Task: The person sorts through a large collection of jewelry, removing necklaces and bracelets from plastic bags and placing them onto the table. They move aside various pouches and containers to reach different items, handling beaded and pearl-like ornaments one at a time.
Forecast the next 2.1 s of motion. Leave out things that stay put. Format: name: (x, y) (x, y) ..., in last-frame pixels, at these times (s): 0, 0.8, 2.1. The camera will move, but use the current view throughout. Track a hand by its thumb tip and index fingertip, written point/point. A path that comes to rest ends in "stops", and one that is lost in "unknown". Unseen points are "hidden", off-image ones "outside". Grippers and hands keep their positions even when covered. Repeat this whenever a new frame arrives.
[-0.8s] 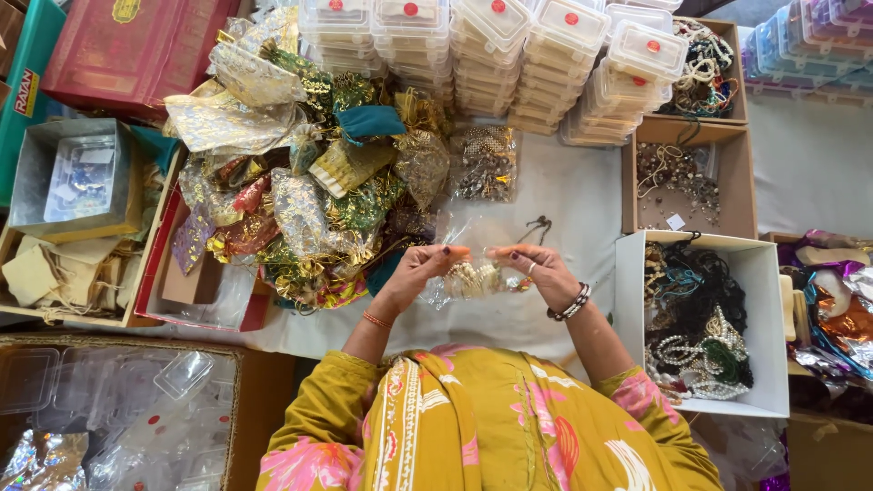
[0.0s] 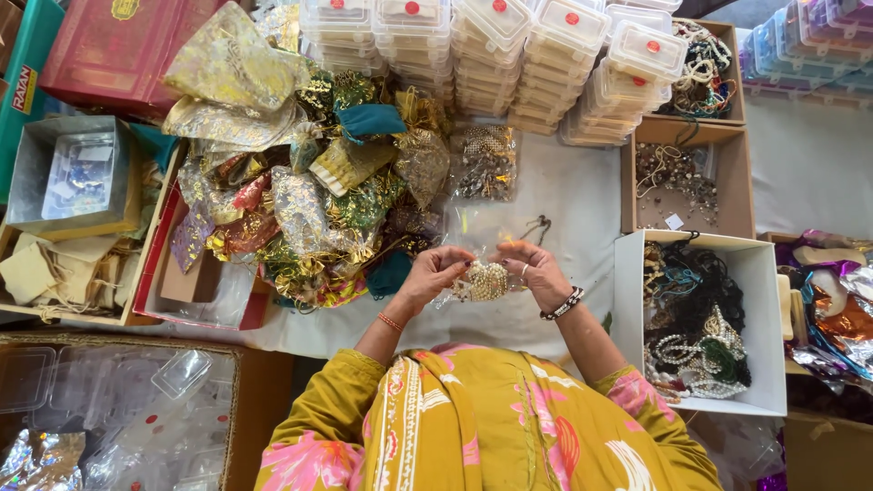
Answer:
clear plastic bag of pearl and gold jewelry: (482, 280) (473, 267) (470, 242)
left hand: (465, 265)/(474, 259) (448, 259)/(446, 257) (453, 260)/(451, 251)
right hand: (508, 261)/(500, 251) (509, 276)/(492, 261) (490, 255)/(486, 245)

